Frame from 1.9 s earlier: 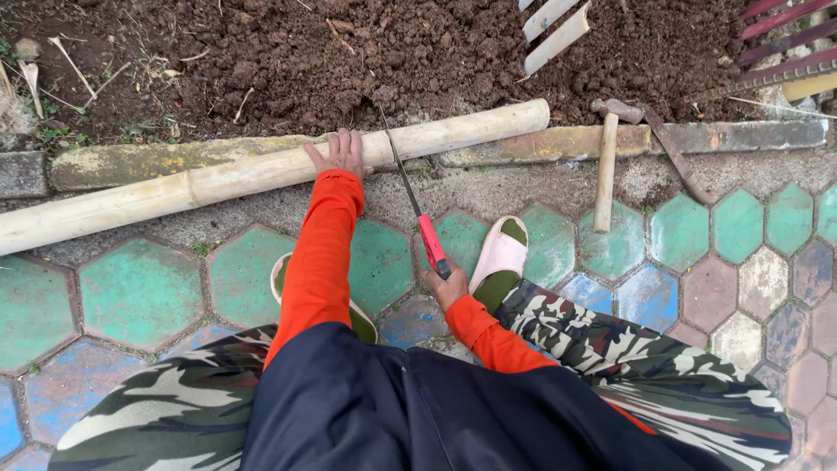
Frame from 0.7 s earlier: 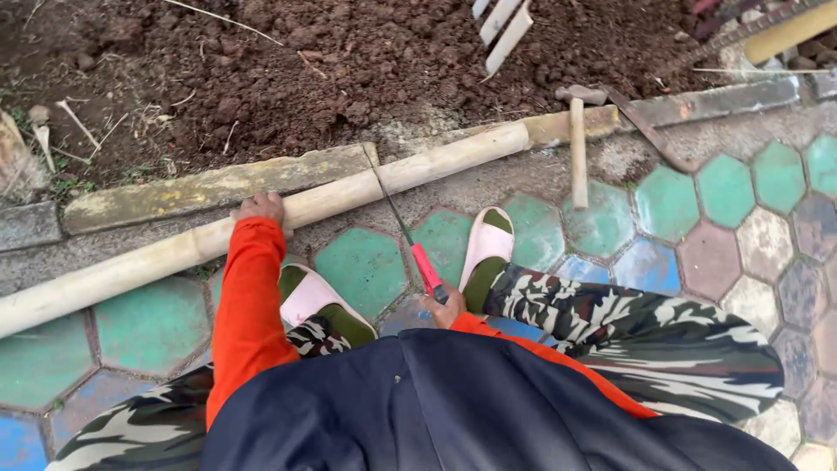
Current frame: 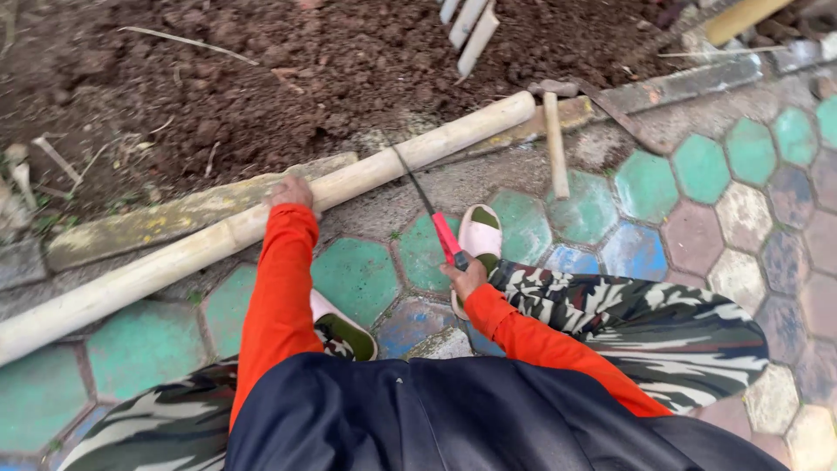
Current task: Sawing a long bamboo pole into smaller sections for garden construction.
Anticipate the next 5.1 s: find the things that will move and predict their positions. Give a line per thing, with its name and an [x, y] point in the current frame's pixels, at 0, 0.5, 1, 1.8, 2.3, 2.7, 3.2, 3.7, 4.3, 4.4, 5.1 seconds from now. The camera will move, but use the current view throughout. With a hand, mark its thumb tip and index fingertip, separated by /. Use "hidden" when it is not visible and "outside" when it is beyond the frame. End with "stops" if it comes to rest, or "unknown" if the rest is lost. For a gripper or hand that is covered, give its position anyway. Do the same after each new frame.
long bamboo pole: [259, 222] [265, 222] [255, 222] [224, 213] [232, 209] [247, 224] [260, 223] [254, 221] [252, 214] [249, 210] [249, 225]
red-handled hand saw: [435, 216] [531, 186] [533, 179] [533, 182] [533, 182] [533, 182] [533, 182] [522, 183] [449, 181] [417, 192] [412, 223]
wooden-handled hammer: [555, 136] [555, 136] [555, 136] [538, 135] [465, 175] [416, 205] [400, 229] stops
left hand: [320, 221]/[298, 187] [325, 221]/[297, 185] [317, 221]/[292, 187] [308, 202]/[283, 168] [306, 205]/[286, 169] [310, 224]/[293, 185] [319, 219]/[303, 182] [316, 221]/[298, 183] [304, 189]/[293, 170] [303, 186]/[292, 165] [329, 176]/[329, 167]
right hand: [446, 267]/[449, 263] [521, 239]/[529, 238] [530, 204]/[543, 204] [515, 170]/[515, 170] [455, 220]/[469, 211] [411, 244]/[434, 228] [470, 215]/[479, 198] [509, 238]/[541, 206] [463, 242]/[476, 218] [441, 249]/[448, 227] [428, 273]/[442, 253]

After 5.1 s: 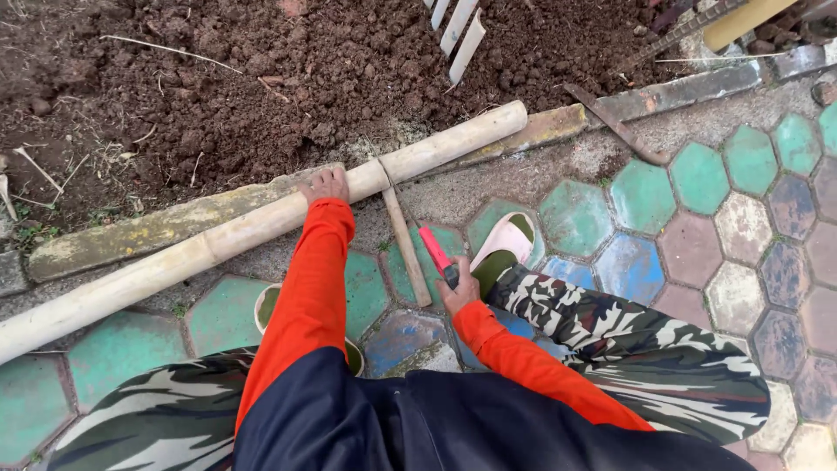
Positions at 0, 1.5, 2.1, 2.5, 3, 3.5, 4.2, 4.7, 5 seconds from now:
red-handled hand saw: [422, 228] [402, 204] [398, 190] [387, 174] [399, 197] [404, 192] [395, 187] [406, 209] [392, 185]
left hand: [337, 180]/[338, 170] [346, 200]/[338, 172] [346, 209]/[330, 175] [341, 210]/[328, 177] [344, 207]/[333, 186] [337, 209]/[330, 192] [338, 209]/[328, 190] [339, 213]/[328, 196] [337, 213]/[326, 197]
right hand: [437, 277]/[451, 258] [428, 260]/[437, 242] [421, 252]/[438, 232] [411, 233]/[423, 217] [423, 256]/[433, 239] [425, 262]/[436, 240] [421, 258]/[433, 236] [426, 269]/[439, 256] [417, 251]/[431, 237]

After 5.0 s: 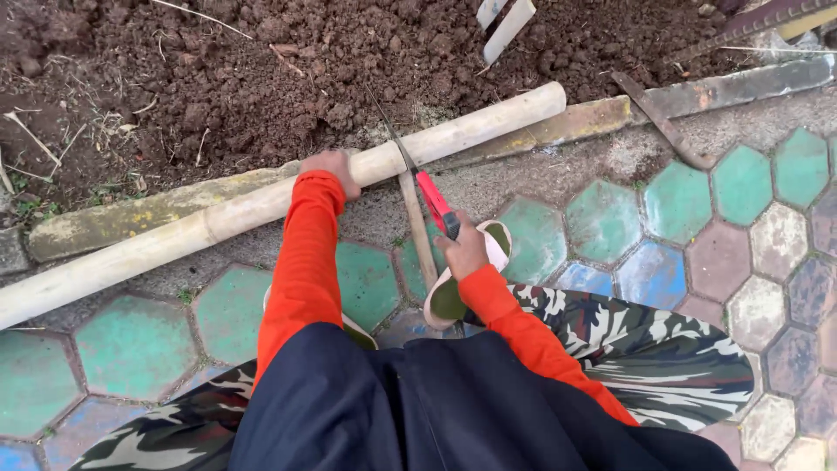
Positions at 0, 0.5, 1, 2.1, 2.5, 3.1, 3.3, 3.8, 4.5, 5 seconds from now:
red-handled hand saw: [420, 174] [428, 198] [416, 166] [430, 193] [430, 203] [414, 164] [433, 206] [432, 188] [427, 190] [436, 205]
right hand: [439, 241]/[455, 225] [446, 264]/[456, 235] [432, 227]/[442, 212] [447, 257]/[460, 242] [445, 256]/[457, 240] [432, 225]/[443, 215] [449, 268]/[460, 252] [447, 251]/[459, 242] [445, 256]/[461, 230] [456, 269]/[468, 254]

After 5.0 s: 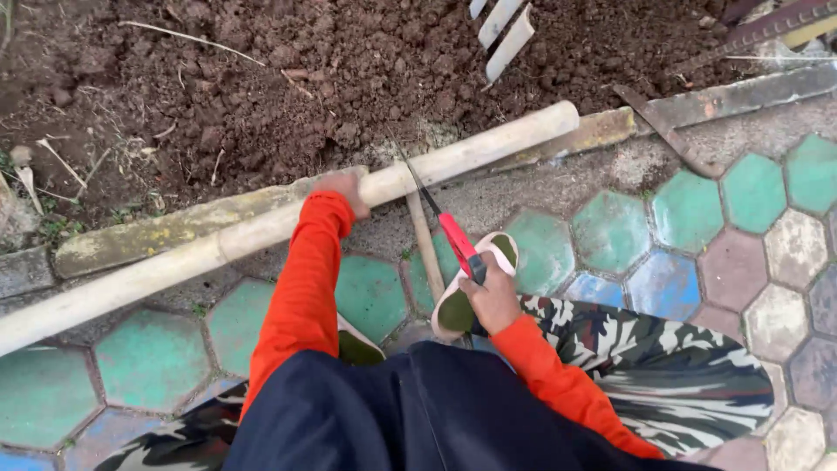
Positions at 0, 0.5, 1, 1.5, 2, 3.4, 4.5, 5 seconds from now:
red-handled hand saw: [443, 216] [447, 217] [440, 206] [426, 186] [420, 178] [440, 204] [418, 170] [437, 194]
right hand: [463, 280]/[475, 265] [466, 283]/[480, 262] [457, 274]/[471, 258] [446, 249]/[460, 229] [437, 242]/[450, 223] [452, 264]/[463, 247] [434, 233]/[446, 223] [446, 255]/[456, 237]

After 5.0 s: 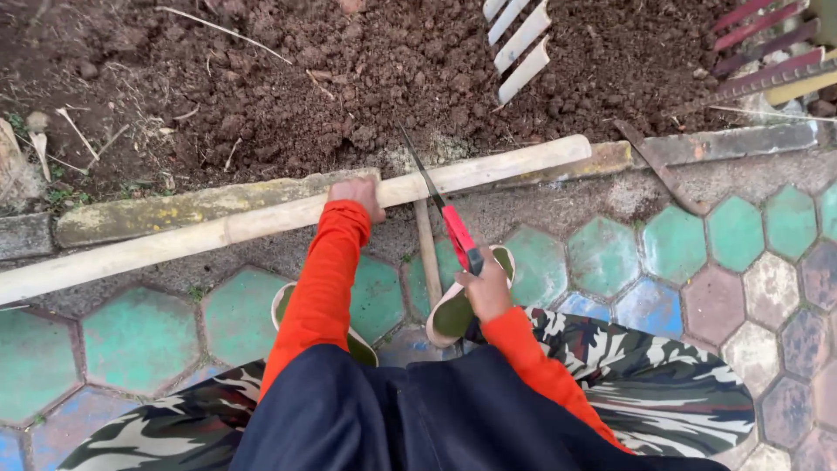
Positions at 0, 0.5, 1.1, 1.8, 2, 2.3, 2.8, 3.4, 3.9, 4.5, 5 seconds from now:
long bamboo pole: [284, 217] [280, 216] [281, 217] [256, 207] [256, 215] [263, 228] [259, 221] [266, 224] [269, 217] [276, 227] [278, 222]
red-handled hand saw: [447, 208] [447, 218] [427, 175] [437, 195] [427, 187] [421, 182] [422, 186] [443, 218] [435, 193] [433, 199] [453, 237]
right hand: [451, 267]/[462, 250] [461, 285]/[470, 272] [436, 239]/[451, 222] [451, 267]/[460, 252] [443, 260]/[453, 247] [433, 240]/[442, 230] [433, 250]/[446, 239] [454, 283]/[464, 269] [444, 259]/[454, 246] [442, 263]/[452, 250] [455, 299]/[464, 282]

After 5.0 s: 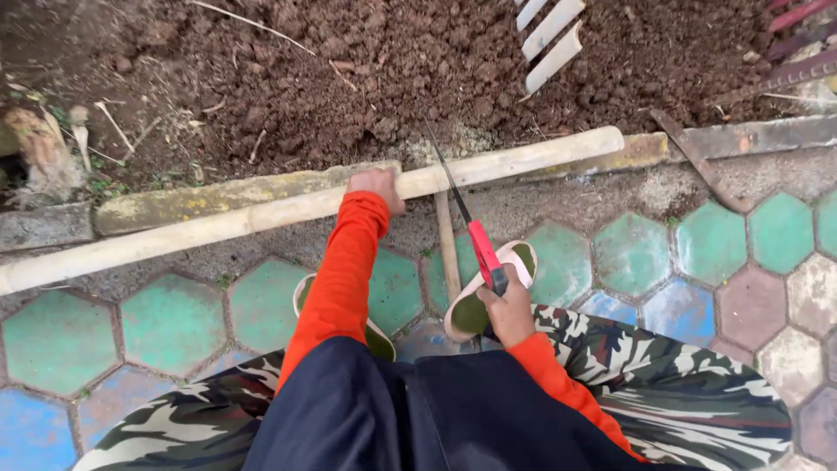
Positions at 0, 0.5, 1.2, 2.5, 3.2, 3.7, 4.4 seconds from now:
red-handled hand saw: [473, 222] [468, 217] [453, 189] [469, 205] [454, 181] [448, 167] [473, 204]
right hand: [475, 285]/[485, 267] [473, 280]/[484, 265] [465, 258]/[479, 244] [480, 269]/[496, 246] [466, 241]/[480, 220] [458, 228]/[471, 218] [484, 269]/[497, 256]

